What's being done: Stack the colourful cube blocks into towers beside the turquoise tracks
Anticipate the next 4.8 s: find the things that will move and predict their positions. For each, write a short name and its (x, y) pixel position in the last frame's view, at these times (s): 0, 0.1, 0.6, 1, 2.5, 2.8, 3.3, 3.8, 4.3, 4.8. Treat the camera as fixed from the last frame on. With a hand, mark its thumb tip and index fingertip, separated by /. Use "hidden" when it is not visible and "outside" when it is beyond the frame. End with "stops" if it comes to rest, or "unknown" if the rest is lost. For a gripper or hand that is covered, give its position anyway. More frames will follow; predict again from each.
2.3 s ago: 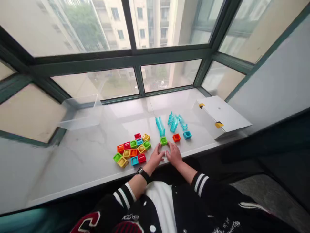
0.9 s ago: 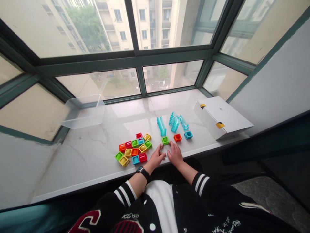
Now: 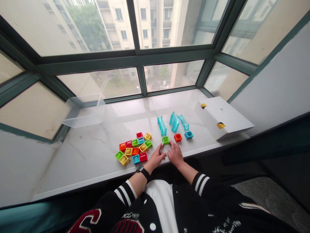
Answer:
yellow cube block: (124, 161) (124, 161) (124, 161) (124, 161) (127, 161) (125, 161) (129, 158) (143, 156) (152, 154) (172, 149)
left hand: (168, 153)/(162, 143) (168, 153)/(163, 143) (163, 155)/(162, 147) (119, 156)/(118, 152) (127, 164)/(129, 163) (124, 161)/(125, 161) (124, 155)/(127, 154) (140, 155)/(141, 155) (151, 158)/(150, 154) (158, 161)/(156, 154)
right hand: (169, 150)/(170, 141) (169, 150)/(170, 141) (173, 151)/(172, 145) (174, 151)/(172, 149) (172, 151)/(170, 149) (173, 151)/(170, 149) (172, 150)/(171, 148) (153, 161)/(151, 153) (156, 158)/(153, 151) (175, 152)/(176, 145)

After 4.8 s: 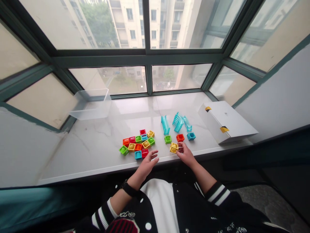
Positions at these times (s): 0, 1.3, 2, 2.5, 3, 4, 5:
left hand: (160, 158)/(158, 152) (168, 153)/(167, 149) (168, 153)/(167, 149) (168, 154)/(166, 149) (168, 154)/(166, 149) (168, 154)/(166, 149) (164, 156)/(164, 151)

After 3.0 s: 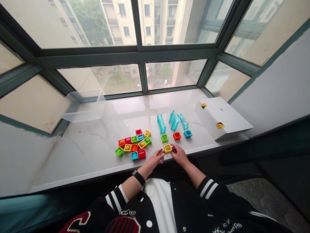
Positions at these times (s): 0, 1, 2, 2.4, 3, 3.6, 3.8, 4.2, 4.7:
green cube block: (120, 151) (120, 151) (120, 151) (120, 151) (121, 152) (122, 154) (122, 155) (119, 152) (128, 151)
left hand: (165, 153)/(163, 148) (165, 153)/(163, 148) (160, 155)/(161, 150) (136, 151)/(139, 148) (123, 154)/(120, 145) (119, 158)/(121, 146) (119, 159)/(121, 147) (121, 154)/(118, 145) (130, 154)/(126, 147)
right hand: (172, 152)/(170, 145) (172, 152)/(170, 145) (176, 154)/(170, 145) (176, 154)/(171, 145) (178, 153)/(176, 145) (178, 152)/(176, 145) (178, 152)/(175, 145) (178, 151)/(177, 144) (181, 145)/(181, 139)

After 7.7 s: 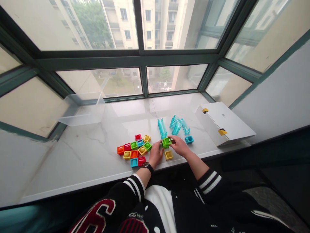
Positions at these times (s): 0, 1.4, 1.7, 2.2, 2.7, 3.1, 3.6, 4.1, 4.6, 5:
red cube block: (141, 161) (141, 161) (141, 161) (141, 161) (141, 161) (141, 161) (141, 161) (143, 161) (148, 159) (155, 157)
left hand: (163, 149)/(163, 141) (162, 149)/(164, 141) (161, 150)/(162, 139) (126, 156)/(127, 149) (122, 163)/(122, 156) (128, 163)/(128, 155) (139, 164)/(142, 157) (136, 166)/(142, 157) (138, 166)/(143, 156) (143, 165)/(143, 154)
right hand: (170, 145)/(167, 138) (170, 144)/(166, 138) (170, 144)/(165, 138) (170, 144)/(165, 137) (171, 144)/(166, 137) (176, 143)/(173, 136) (152, 163)/(146, 156) (144, 166)/(143, 160) (149, 165)/(150, 156) (159, 160)/(158, 153)

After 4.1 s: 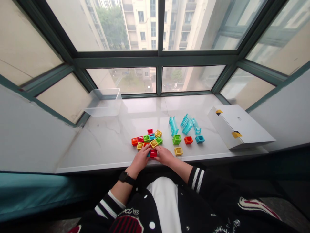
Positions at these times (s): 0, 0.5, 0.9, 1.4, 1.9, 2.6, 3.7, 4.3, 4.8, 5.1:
red cube block: (154, 153) (159, 151) (167, 148) (161, 153) (164, 152) (179, 147) (192, 150) (191, 150) hidden hidden
left hand: (147, 157)/(153, 149) (149, 157)/(154, 148) (154, 156)/(155, 146) (163, 157)/(158, 144) (161, 157)/(160, 145) (163, 157)/(163, 145) (154, 155)/(155, 149) (154, 155)/(153, 149) stops
right hand: (154, 158)/(153, 152) (160, 156)/(162, 149) (171, 151)/(169, 146) (164, 159)/(163, 150) (166, 159)/(164, 148) (178, 151)/(178, 139) (190, 153)/(191, 144) (192, 151)/(194, 142) (187, 144)/(185, 140) (186, 144)/(185, 139)

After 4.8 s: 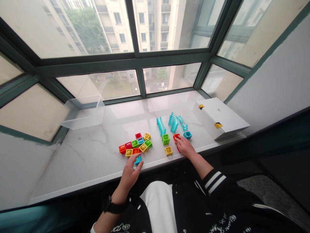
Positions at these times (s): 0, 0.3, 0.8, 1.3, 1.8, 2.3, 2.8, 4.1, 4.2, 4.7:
left hand: (142, 161)/(141, 154) (142, 162)/(142, 155) (142, 162)/(142, 157) (143, 161)/(143, 159) (142, 162)/(143, 159) (141, 162)/(142, 159) (140, 163)/(140, 159) (120, 153)/(121, 146) (120, 153)/(123, 144) (123, 154)/(127, 147)
right hand: (176, 142)/(174, 138) (175, 142)/(174, 138) (175, 142)/(174, 138) (181, 149)/(180, 142) (181, 149)/(180, 143) (171, 152)/(170, 145) (170, 153)/(169, 147) (178, 147)/(175, 141) (180, 146)/(177, 140) (180, 147)/(178, 142)

